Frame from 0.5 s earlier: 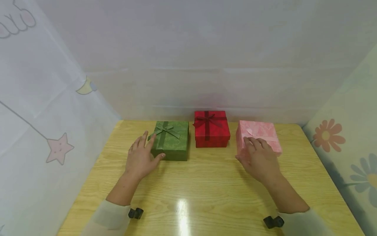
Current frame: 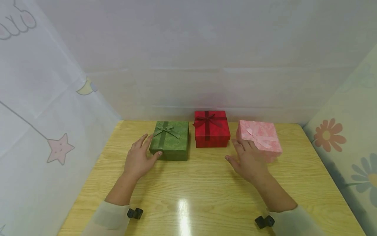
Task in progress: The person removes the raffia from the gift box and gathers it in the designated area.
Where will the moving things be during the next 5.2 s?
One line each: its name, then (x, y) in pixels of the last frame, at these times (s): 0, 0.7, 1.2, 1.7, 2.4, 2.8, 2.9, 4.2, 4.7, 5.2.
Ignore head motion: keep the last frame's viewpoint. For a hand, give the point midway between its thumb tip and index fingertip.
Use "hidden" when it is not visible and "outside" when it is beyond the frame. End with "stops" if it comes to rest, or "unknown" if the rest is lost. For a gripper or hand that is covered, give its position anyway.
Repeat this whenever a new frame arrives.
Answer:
green gift box lid with ribbon bow: (170, 136) (170, 136) (170, 136) (170, 136) (170, 136) (170, 136) (170, 137) (169, 130) stops
right hand: (225, 149) (205, 151) (195, 150) (184, 150) (178, 147) (179, 146) (179, 145) (181, 139) stops

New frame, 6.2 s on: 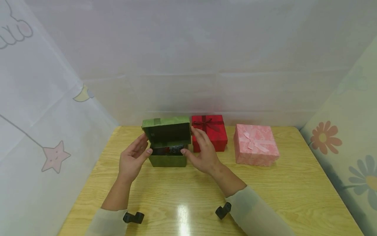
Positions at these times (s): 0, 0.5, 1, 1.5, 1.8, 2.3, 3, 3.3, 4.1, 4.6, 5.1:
green gift box lid with ribbon bow: (167, 131) (168, 134) (167, 136) (165, 136) (164, 136) (160, 137) (153, 141) (149, 142) (137, 146) (130, 149) (123, 152)
left hand: (142, 143) (142, 144) (140, 144) (139, 145) (139, 147) (136, 148) (127, 150) (124, 152) (111, 156) (104, 159) (98, 162)
right hand: (181, 139) (180, 140) (179, 142) (177, 146) (176, 147) (173, 147) (165, 149) (161, 150) (150, 154) (142, 157) (136, 161)

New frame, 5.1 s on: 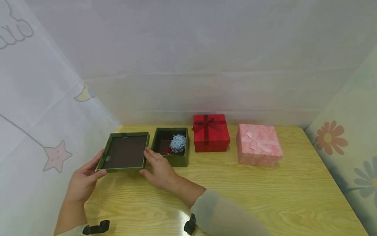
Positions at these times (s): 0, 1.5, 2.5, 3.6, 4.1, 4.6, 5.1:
green gift box lid with ribbon bow: (124, 152) (131, 162) stops
left hand: (100, 162) (109, 168) (109, 162) (128, 151) (138, 150) (146, 147) (150, 146)
right hand: (137, 160) (139, 170) (138, 168) (149, 155) (156, 147) (163, 145) (166, 142)

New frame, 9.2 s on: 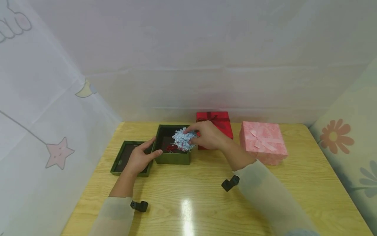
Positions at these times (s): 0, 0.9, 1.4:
clump of light blue raffia: (184, 140) (200, 146) (211, 150)
right hand: (181, 138) (199, 146) (209, 150)

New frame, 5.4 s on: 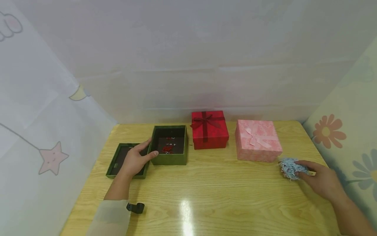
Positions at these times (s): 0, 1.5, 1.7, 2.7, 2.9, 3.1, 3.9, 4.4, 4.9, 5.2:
right hand: (290, 168) (290, 158) (289, 154) (260, 143) (252, 141) (245, 140) (224, 136) (221, 134) (218, 134) (218, 134)

